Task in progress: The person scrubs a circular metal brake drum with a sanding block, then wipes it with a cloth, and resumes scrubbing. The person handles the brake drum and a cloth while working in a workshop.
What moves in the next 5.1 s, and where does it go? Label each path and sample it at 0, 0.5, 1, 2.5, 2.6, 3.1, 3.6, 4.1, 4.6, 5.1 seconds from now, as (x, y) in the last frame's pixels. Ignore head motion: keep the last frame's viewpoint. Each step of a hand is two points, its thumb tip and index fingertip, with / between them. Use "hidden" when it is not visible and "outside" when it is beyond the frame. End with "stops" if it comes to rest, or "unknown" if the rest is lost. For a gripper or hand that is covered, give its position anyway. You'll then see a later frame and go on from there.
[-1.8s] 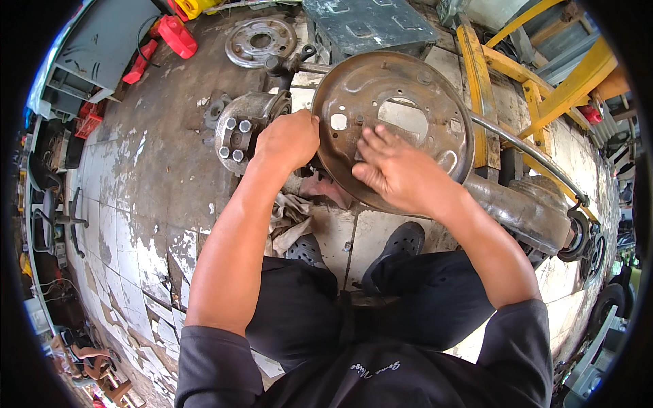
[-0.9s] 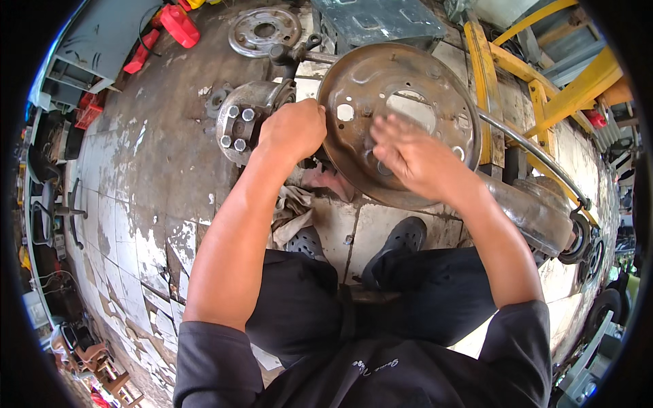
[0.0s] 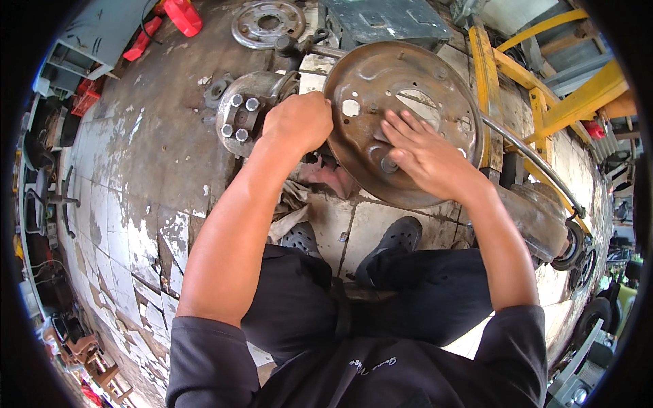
reddish-brown sandpaper piece: (397, 125) (405, 129) (413, 132) (403, 127) (410, 129) (401, 123) (399, 124) (397, 124) (398, 125) (398, 113)

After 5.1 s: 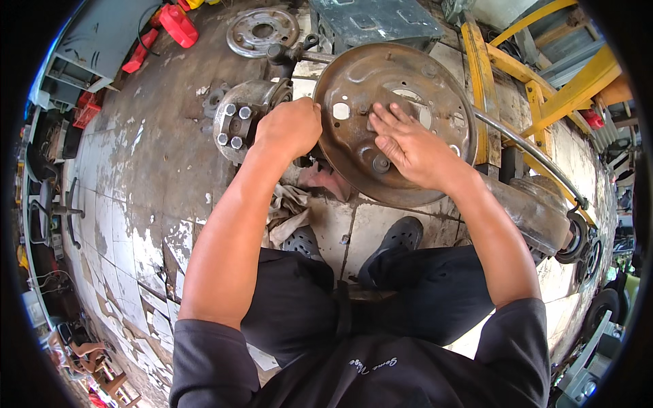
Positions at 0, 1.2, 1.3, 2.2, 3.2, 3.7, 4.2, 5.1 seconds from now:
reddish-brown sandpaper piece: (391, 113) (398, 116) (399, 129) (398, 135) (403, 137) (402, 134) (400, 131) (409, 139)
right hand: (380, 144)/(377, 121) (379, 140)/(382, 114) (383, 149)/(382, 126) (380, 158)/(382, 125) (387, 163)/(385, 130) unknown

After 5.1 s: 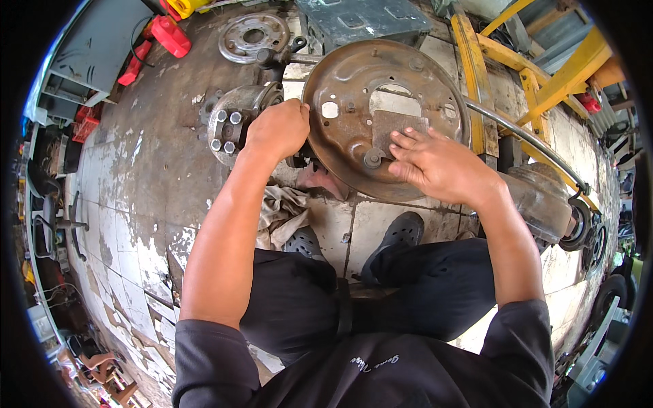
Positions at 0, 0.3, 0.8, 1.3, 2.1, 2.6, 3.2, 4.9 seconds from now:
reddish-brown sandpaper piece: (398, 134) (396, 132) (393, 127) (410, 142) (379, 123) (399, 130) (380, 123) (405, 140)
right hand: (394, 170)/(395, 147) (385, 147)/(383, 120) (392, 152)/(380, 124) (419, 163)/(412, 153) (378, 156)/(369, 127) (391, 157)/(381, 134) (375, 149)/(368, 123) (389, 191)/(393, 141)

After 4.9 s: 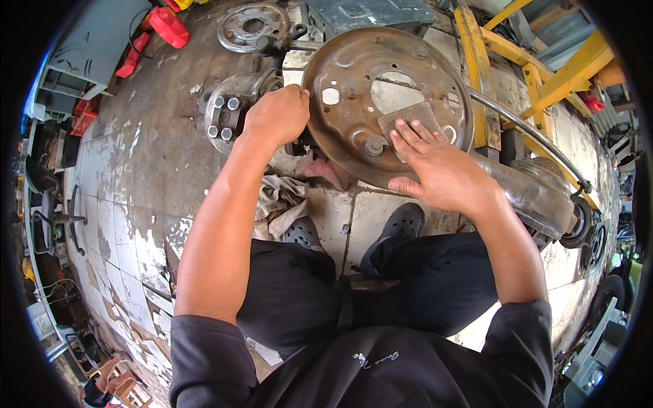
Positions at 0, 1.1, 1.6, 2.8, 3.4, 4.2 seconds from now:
reddish-brown sandpaper piece: (408, 129) (408, 119) (472, 109) (468, 117) (469, 126) (466, 125)
dirty beige cloth: (280, 204) (280, 204) (265, 197) (346, 135) (335, 131) (317, 130)
left hand: (304, 91)/(294, 103) (294, 100)/(280, 117) (276, 221)/(268, 205) (395, 100)/(392, 85) (329, 147)/(339, 121) (363, 99)/(372, 88)
right hand: (391, 180)/(396, 129) (407, 149)/(402, 131) (485, 102)/(480, 100) (481, 109)/(473, 105) (485, 114)/(479, 110) (481, 113)/(474, 108)

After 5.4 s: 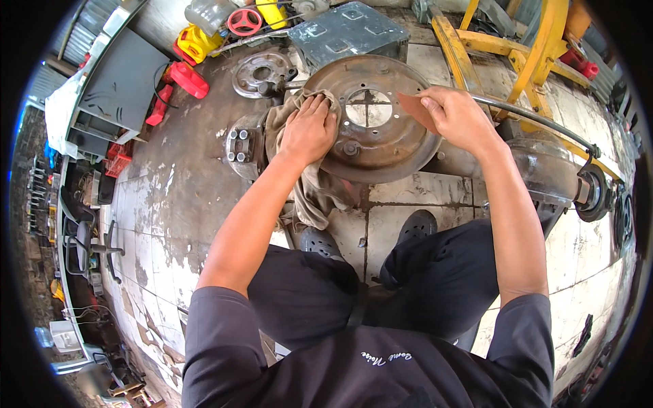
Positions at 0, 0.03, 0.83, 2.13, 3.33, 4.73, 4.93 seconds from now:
reddish-brown sandpaper piece: (415, 110) (416, 110) (421, 111) (415, 105) (416, 114) (427, 84) (428, 80)
dirty beige cloth: (307, 155) (308, 155) (308, 150) (309, 152) (317, 149) (339, 151) (337, 153)
left hand: (333, 114)/(325, 102) (333, 116)/(324, 104) (342, 118)/(347, 108) (340, 155)/(337, 135) (350, 135)/(343, 134) (397, 147)/(394, 134) (383, 158)/(386, 134)
right hand: (428, 99)/(424, 97) (429, 101)/(426, 99) (428, 100)/(425, 97) (412, 107)/(415, 100) (394, 129)/(404, 113) (445, 88)/(442, 77) (446, 88)/(443, 77)

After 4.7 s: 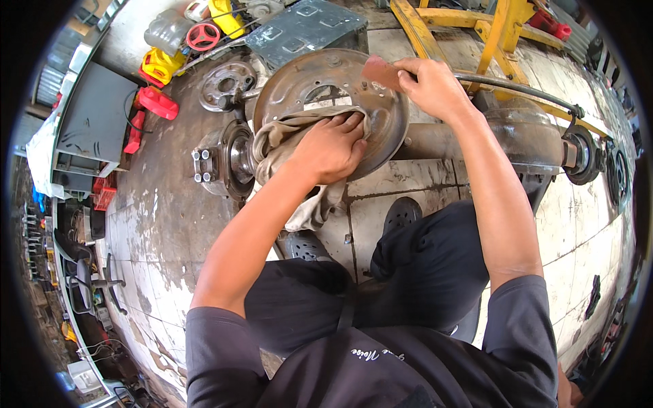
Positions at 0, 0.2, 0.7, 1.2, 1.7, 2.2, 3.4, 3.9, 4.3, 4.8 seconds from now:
reddish-brown sandpaper piece: (382, 72) (382, 68) (377, 66) (372, 70) (368, 71) (372, 71) (392, 57) (381, 61) (386, 65) (381, 66)
dirty beige cloth: (302, 158) (300, 161) (297, 158) (297, 156) (296, 164) (303, 166) (326, 146) (325, 152) (334, 156) (336, 156)
left hand: (360, 143)/(356, 130) (347, 158)/(347, 132) (367, 196)/(346, 151) (367, 173)/(347, 137) (308, 161)/(306, 151) (307, 96)/(303, 94) (385, 127)/(377, 106) (388, 140)/(383, 119) (380, 160)/(387, 145) (365, 157)/(365, 142)
right hand: (401, 73)/(397, 63) (402, 73)/(399, 62) (399, 74)/(392, 65) (395, 78)/(386, 68) (388, 78)/(383, 71) (392, 78)/(388, 70) (410, 64)/(406, 56) (402, 68)/(396, 59) (406, 73)/(400, 65) (402, 73)/(398, 66)

